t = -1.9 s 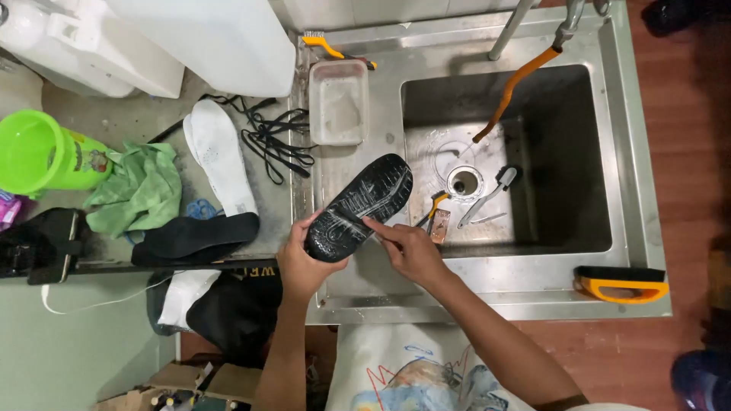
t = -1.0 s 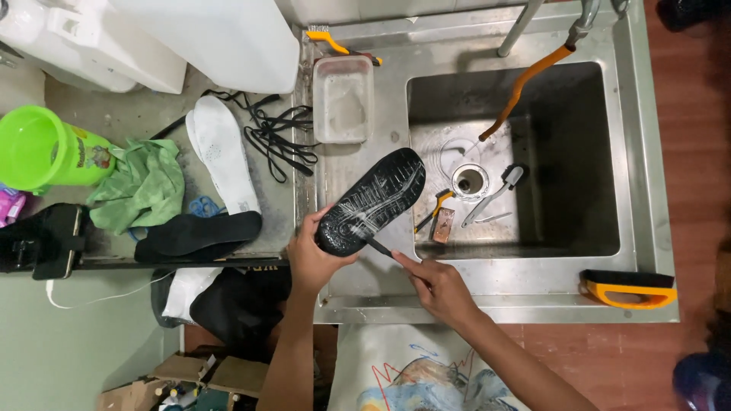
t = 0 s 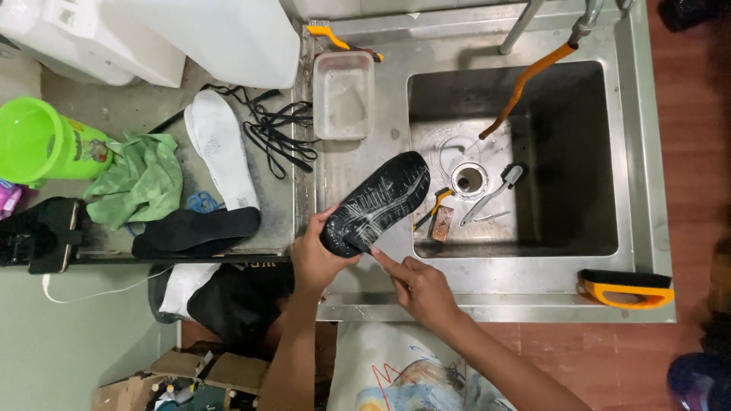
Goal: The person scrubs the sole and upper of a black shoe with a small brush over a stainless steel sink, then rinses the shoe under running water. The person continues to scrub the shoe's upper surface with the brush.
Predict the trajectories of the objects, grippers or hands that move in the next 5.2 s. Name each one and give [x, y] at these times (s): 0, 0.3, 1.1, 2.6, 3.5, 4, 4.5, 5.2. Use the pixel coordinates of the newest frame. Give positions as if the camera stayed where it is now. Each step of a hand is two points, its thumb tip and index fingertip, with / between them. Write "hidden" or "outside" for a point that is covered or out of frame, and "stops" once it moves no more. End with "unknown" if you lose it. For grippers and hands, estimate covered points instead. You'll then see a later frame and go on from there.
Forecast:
black shoe: [376, 203] [376, 205] [378, 211] [355, 246] [349, 252] [344, 253] [359, 239] [377, 228]
small black brush: [375, 252] [373, 254] [371, 245] [390, 213] [379, 218] [381, 228] [389, 248] [399, 263]
left hand: [361, 254]/[332, 211] [359, 257]/[333, 212] [364, 261]/[335, 221] [357, 287]/[345, 228] [358, 285]/[350, 231] [359, 285]/[343, 227] [359, 282]/[337, 227] [371, 275]/[335, 227]
right hand: [398, 276]/[375, 255] [394, 272]/[371, 253] [387, 269]/[368, 248] [363, 250]/[378, 235] [354, 261]/[373, 243] [354, 267]/[377, 253] [367, 260]/[384, 248] [382, 272]/[399, 270]

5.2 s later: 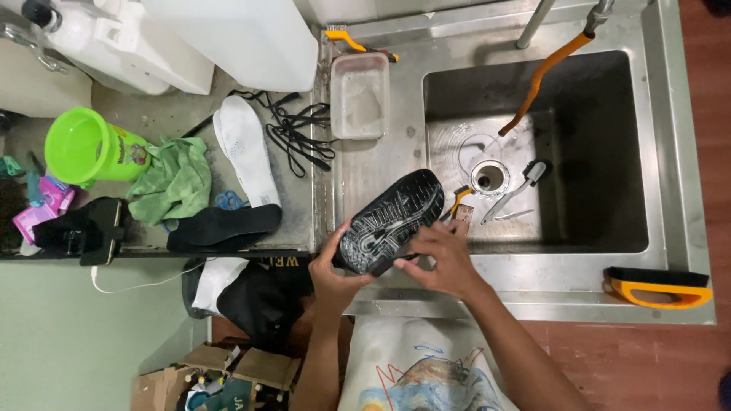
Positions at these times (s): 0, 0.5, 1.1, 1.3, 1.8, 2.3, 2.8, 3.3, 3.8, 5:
black shoe: [391, 221] [385, 228] [379, 238] [383, 233] stops
small black brush: [413, 257] [406, 271] [432, 238] [414, 249] [410, 250] [401, 231] [396, 241] [397, 225] [407, 226] [419, 233]
left hand: [385, 268]/[350, 222] [384, 276]/[340, 241] [368, 293]/[334, 258] [368, 296]/[352, 236] [369, 293]/[358, 234] stops
right hand: [397, 265]/[414, 264] [389, 274]/[403, 275] [431, 237]/[440, 249] [428, 266]/[416, 247] [420, 267]/[416, 252] [409, 244]/[402, 232] [400, 249]/[399, 237] [405, 237]/[400, 226] [418, 242]/[410, 227] [426, 248]/[420, 227]

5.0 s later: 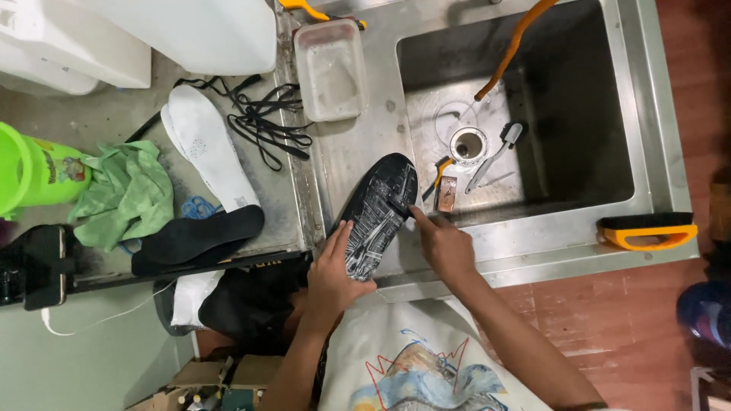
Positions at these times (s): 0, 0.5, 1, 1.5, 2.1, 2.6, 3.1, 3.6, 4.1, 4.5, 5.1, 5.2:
small black brush: [412, 215] [402, 195] [400, 185] [410, 194] [422, 201] [405, 184] [406, 177] [422, 206] [410, 206] [394, 214] [383, 194] [398, 209]
right hand: [422, 229]/[412, 208] [414, 210]/[399, 190] [415, 208]/[397, 178] [430, 210]/[406, 188] [441, 221]/[421, 199] [418, 200]/[399, 179] [422, 193]/[401, 173] [441, 224]/[419, 200] [428, 224]/[405, 199] [412, 238]/[391, 210] [397, 212]/[373, 185] [419, 232]/[395, 204]

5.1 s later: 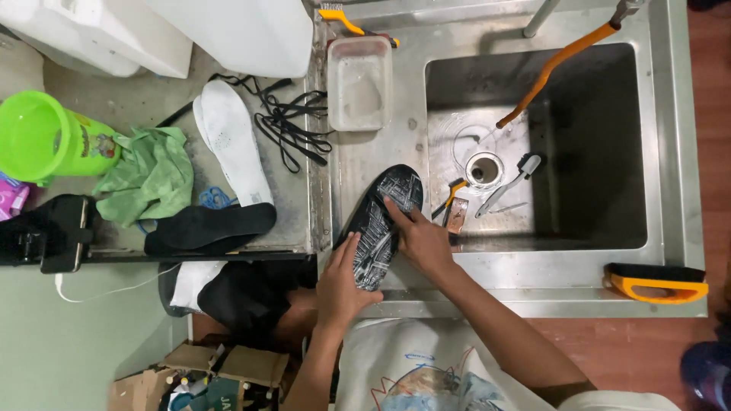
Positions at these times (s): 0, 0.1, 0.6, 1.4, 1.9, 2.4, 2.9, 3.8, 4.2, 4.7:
small black brush: [393, 210] [405, 226] [398, 224] [390, 220] [411, 243] [431, 213] [440, 225] [407, 205] [405, 199] [424, 219]
right hand: [404, 229]/[384, 200] [423, 251]/[403, 221] [412, 246]/[391, 216] [404, 241]/[383, 215] [426, 263]/[405, 239] [445, 235]/[427, 209] [454, 243]/[437, 219] [415, 228]/[398, 194] [412, 222]/[394, 187] [439, 240]/[418, 213]

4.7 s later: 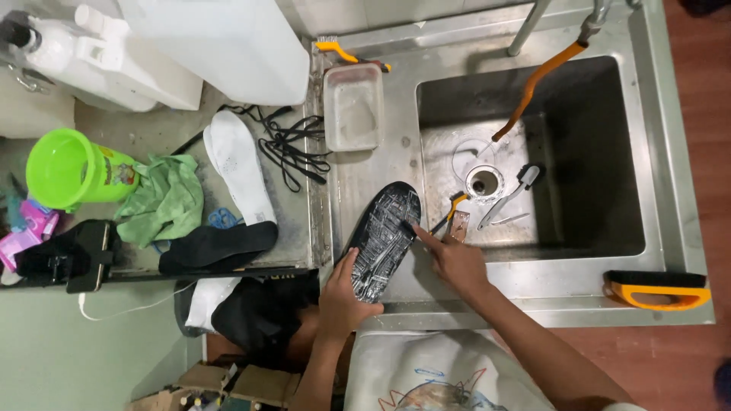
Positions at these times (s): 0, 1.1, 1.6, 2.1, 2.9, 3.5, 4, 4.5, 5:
black shoe: [383, 240] [394, 204] [386, 231] [369, 217] [351, 220] [359, 229] [363, 237] stops
small black brush: [420, 234] hidden hidden [420, 213] [381, 211] [398, 189] [408, 189] [409, 191] [389, 212]
left hand: [375, 307]/[356, 249] [415, 294]/[372, 249] [363, 207]/[376, 201] [335, 184]/[352, 187] [312, 187]/[339, 198] [305, 198]/[335, 206] [303, 210]/[331, 219] [301, 216]/[340, 217] [288, 219]/[344, 215]
right hand: [437, 254]/[414, 229] [373, 228]/[423, 185] [378, 282]/[420, 201] [388, 232]/[388, 227] [357, 240]/[366, 236] [368, 219]/[378, 214] [378, 210]/[384, 203] [377, 215]/[384, 208] [376, 226]/[383, 219]

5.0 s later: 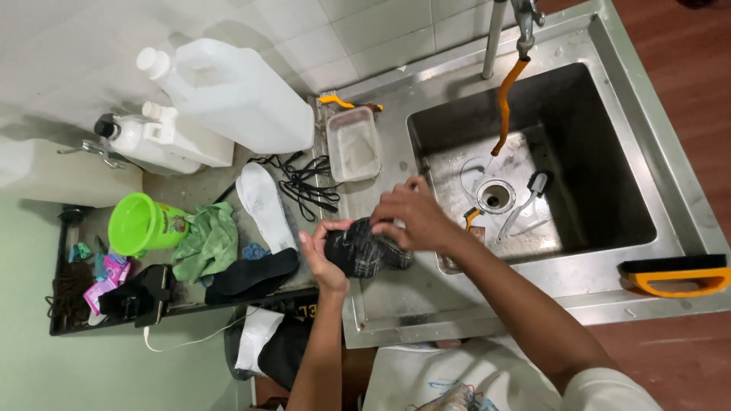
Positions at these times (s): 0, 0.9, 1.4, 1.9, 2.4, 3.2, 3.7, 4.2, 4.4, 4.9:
black shoe: [365, 248] [372, 242] [374, 243] [369, 248] [370, 250] [371, 243] [369, 263] [368, 268] [370, 269] [361, 255]
small black brush: [383, 219] [392, 203] [392, 202] [391, 203] [395, 206] [402, 202] [402, 255] [401, 258] [410, 252] [398, 249]
left hand: [297, 234]/[346, 228] [306, 222]/[352, 223] [313, 219]/[358, 221] [301, 228]/[350, 225] [307, 228]/[357, 221] [297, 225]/[348, 223] [329, 274]/[336, 273] [311, 284]/[330, 283] [311, 284]/[330, 283] [310, 249]/[326, 259]
right hand: [371, 232]/[379, 226] [376, 219]/[386, 213] [375, 219]/[386, 213] [365, 236]/[374, 230] [367, 244]/[376, 238] [374, 229]/[381, 224] [375, 266]/[382, 273] [378, 264]/[387, 270] [392, 252]/[397, 258] [371, 273]/[383, 274]

